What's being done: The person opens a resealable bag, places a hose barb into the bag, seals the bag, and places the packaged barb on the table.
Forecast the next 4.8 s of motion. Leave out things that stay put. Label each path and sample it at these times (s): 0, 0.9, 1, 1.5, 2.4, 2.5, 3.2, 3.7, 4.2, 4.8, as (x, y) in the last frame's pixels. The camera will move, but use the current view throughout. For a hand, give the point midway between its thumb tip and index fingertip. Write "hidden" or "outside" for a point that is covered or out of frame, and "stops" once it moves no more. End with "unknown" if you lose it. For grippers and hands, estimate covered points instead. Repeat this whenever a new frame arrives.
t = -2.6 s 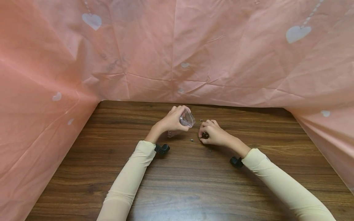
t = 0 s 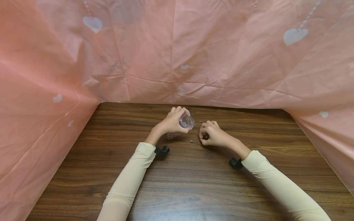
small metal hose barb: (200, 139) (199, 130) (198, 129) (197, 123) (196, 121) (195, 121) (193, 122) (192, 123) stops
right hand: (206, 140) (203, 132) (202, 130) (201, 125) (200, 122) (200, 121) (197, 122) (196, 124) stops

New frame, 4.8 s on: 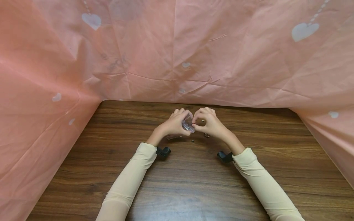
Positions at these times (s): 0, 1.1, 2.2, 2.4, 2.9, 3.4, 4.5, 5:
right hand: (196, 125) (199, 123) (200, 132) (200, 134) (199, 139) (198, 142) stops

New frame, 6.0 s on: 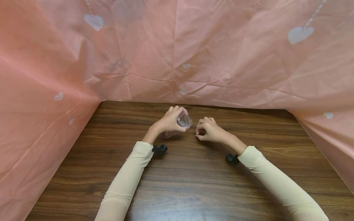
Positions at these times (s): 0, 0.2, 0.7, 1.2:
small metal hose barb: (196, 136) (196, 133) (196, 127) (196, 123)
right hand: (201, 137) (201, 134) (201, 128) (201, 124)

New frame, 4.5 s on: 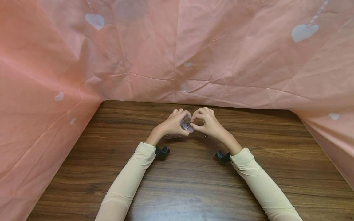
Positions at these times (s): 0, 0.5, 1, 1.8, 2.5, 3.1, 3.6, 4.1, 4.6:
right hand: (194, 124) (194, 125) (194, 124) (198, 120) (203, 122) (209, 127) (212, 133) (212, 136) (212, 138)

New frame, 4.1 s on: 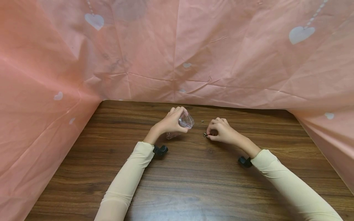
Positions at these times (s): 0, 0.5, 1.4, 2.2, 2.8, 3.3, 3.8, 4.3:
small metal hose barb: (207, 136) (207, 136) (207, 137) (207, 136) (203, 128) (196, 121) (191, 121) (188, 121)
right hand: (211, 136) (211, 138) (211, 139) (212, 137) (208, 128) (201, 122) (195, 122) (192, 122)

